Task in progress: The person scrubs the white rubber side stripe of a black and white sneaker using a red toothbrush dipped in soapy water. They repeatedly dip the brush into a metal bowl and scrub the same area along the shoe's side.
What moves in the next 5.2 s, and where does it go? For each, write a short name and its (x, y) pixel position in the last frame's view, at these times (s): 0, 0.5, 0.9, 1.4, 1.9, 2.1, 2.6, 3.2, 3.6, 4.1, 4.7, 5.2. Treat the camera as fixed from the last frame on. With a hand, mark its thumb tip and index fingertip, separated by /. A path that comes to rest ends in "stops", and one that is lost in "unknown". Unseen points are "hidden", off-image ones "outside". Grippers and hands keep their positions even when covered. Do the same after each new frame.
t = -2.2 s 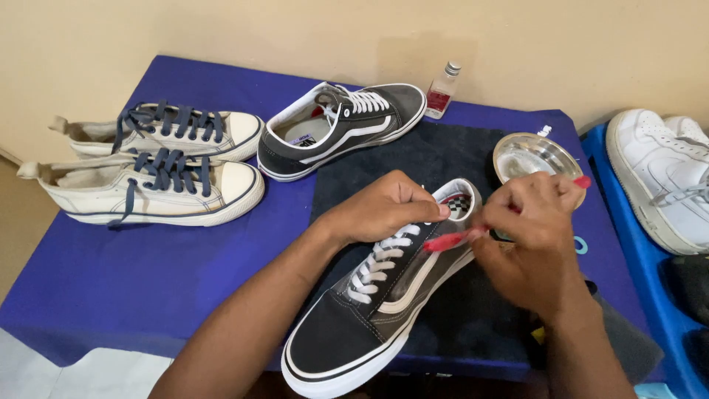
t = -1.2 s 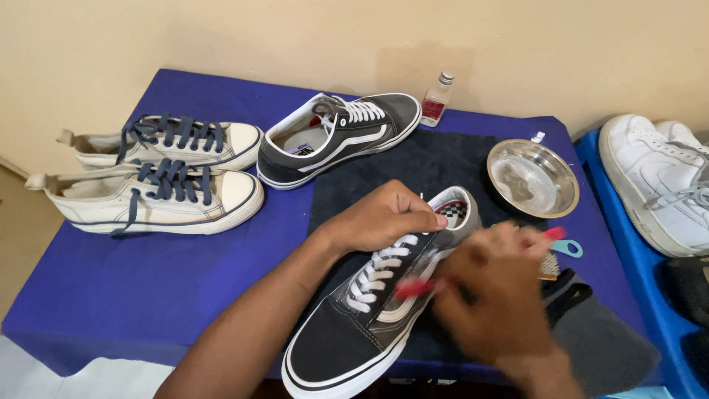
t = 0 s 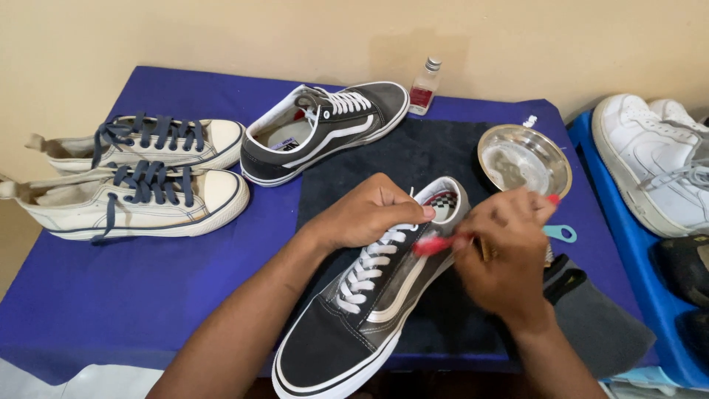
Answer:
red toothbrush: (487, 225) (487, 227) (487, 232) (488, 230) (489, 223) (475, 235) (451, 258) (448, 257) (472, 240) (468, 232) (486, 220) (500, 209)
left hand: (424, 211)/(406, 238) (418, 207)/(393, 236) (419, 209)/(392, 238) (416, 207)/(391, 237) (418, 209)/(386, 236) (431, 211)/(374, 214) (434, 212)/(378, 216) (434, 211)/(379, 216) (438, 212)/(382, 216) (440, 218)/(385, 223) (437, 212)/(382, 217) (438, 213)/(381, 217)
right hand: (448, 239)/(457, 240) (454, 236)/(462, 239) (451, 243)/(459, 245) (454, 236)/(463, 244) (449, 231)/(461, 237) (434, 258)/(445, 263) (418, 289)/(421, 285) (415, 279)/(424, 277) (440, 255)/(449, 252) (437, 252)/(446, 257) (448, 238)/(458, 241) (461, 226)/(467, 232)

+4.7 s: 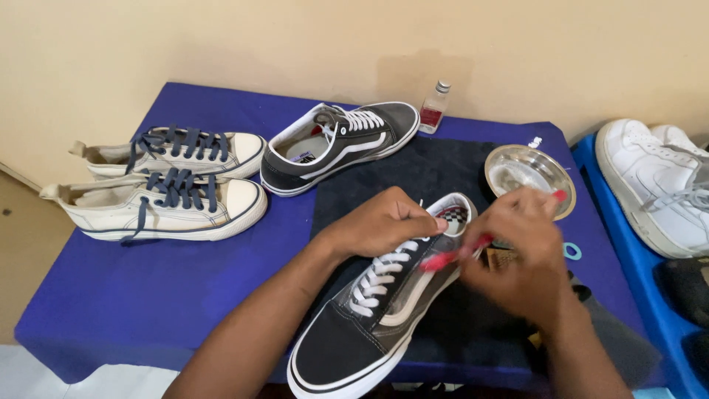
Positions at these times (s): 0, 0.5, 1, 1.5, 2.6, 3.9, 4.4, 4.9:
red toothbrush: (493, 234) (506, 224) (501, 227) (499, 231) (477, 267) (467, 278) (495, 259) (498, 256)
left hand: (446, 225)/(394, 228) (447, 226)/(393, 228) (438, 225)/(407, 249) (435, 226)/(406, 248) (447, 226)/(395, 227) stops
right hand: (457, 250)/(466, 253) (469, 238)/(475, 244) (464, 238)/(475, 239) (458, 245)/(472, 245) (444, 280)/(449, 277) (439, 283)/(447, 286) (468, 256)/(473, 264) (465, 256)/(471, 260)

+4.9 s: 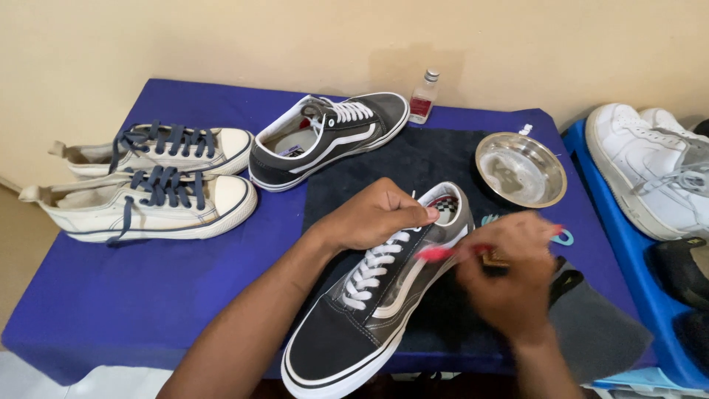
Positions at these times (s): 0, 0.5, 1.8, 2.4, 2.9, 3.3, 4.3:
red toothbrush: (491, 245) (454, 259) (472, 232) (470, 239) (455, 252) (479, 262) (544, 201)
left hand: (437, 213)/(383, 217) (439, 213)/(386, 217) (440, 215)/(385, 218) (440, 217)/(385, 221) (441, 217)/(387, 222) (437, 214)/(384, 220) (418, 212)/(406, 238)
right hand: (458, 245)/(464, 249) (417, 281)/(427, 280) (434, 254)/(446, 257) (435, 265)/(441, 270) (419, 286)/(425, 282) (445, 276)/(454, 275) (546, 201)/(536, 189)

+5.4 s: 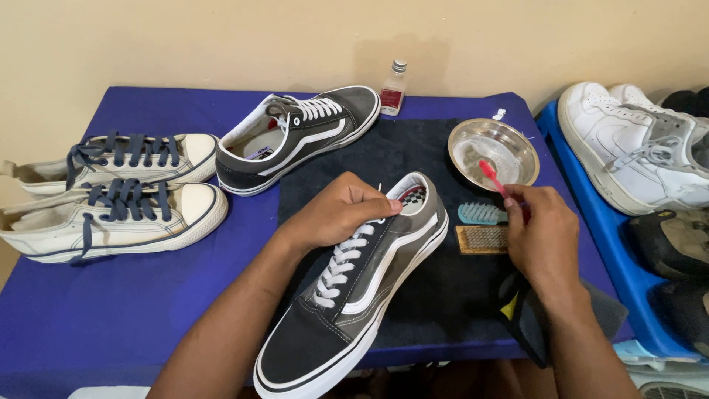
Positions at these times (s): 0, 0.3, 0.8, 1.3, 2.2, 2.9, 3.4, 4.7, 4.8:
red toothbrush: (511, 201) (507, 199) (503, 205) (426, 249) (448, 222) (452, 230) (453, 220) (437, 259) (423, 273)
left hand: (391, 203)/(380, 232) (405, 206)/(349, 211) (397, 200)/(342, 206) (389, 191)/(356, 214) (394, 193)/(343, 204) (388, 196)/(383, 217) (392, 191)/(341, 205) (400, 194)/(345, 205) (401, 196)/(348, 207)
right hand: (510, 203)/(505, 189) (510, 204)/(508, 189) (509, 210)/(503, 196) (384, 271)/(402, 266) (407, 234)/(444, 223) (418, 245)/(456, 228) (417, 224)/(460, 218) (394, 274)/(425, 259) (380, 294)/(409, 280)

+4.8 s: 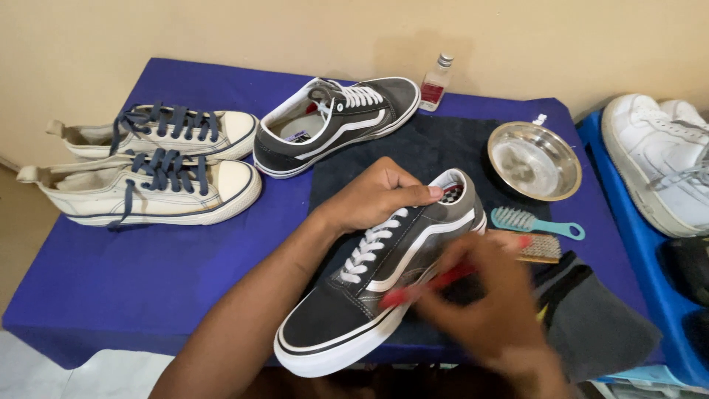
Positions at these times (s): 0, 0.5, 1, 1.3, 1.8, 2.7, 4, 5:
red toothbrush: (458, 273) (465, 271) (466, 287) (474, 284) (447, 300) (451, 283) (541, 231) (551, 191)
right hand: (410, 290)/(443, 278) (416, 283)/(448, 276) (410, 289)/(443, 291) (417, 283)/(450, 284) (384, 298)/(417, 310) (392, 300)/(421, 302) (537, 229)/(526, 222) (550, 195)/(544, 178)

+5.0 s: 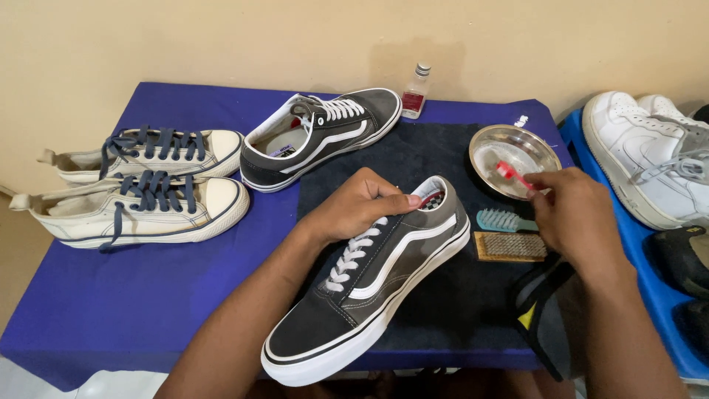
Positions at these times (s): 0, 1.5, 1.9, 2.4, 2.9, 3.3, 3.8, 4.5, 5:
red toothbrush: (535, 190) (474, 243) (498, 222) (502, 213) (496, 212) (472, 223) (486, 231) (489, 209) (484, 199)
left hand: (419, 200)/(367, 207) (420, 211)/(379, 225) (414, 202)/(363, 205) (402, 203)/(403, 218) (402, 210)/(403, 222) (400, 193)/(407, 210) (400, 195)/(410, 209) (402, 196)/(406, 212) (403, 202)/(390, 214)
right hand: (534, 194)/(528, 178) (484, 250)/(449, 240) (508, 229)/(477, 220) (502, 222)/(482, 210) (494, 220)/(476, 211) (475, 234)/(450, 223) (473, 233)/(451, 221) (445, 228)/(467, 224) (446, 224)/(460, 219)

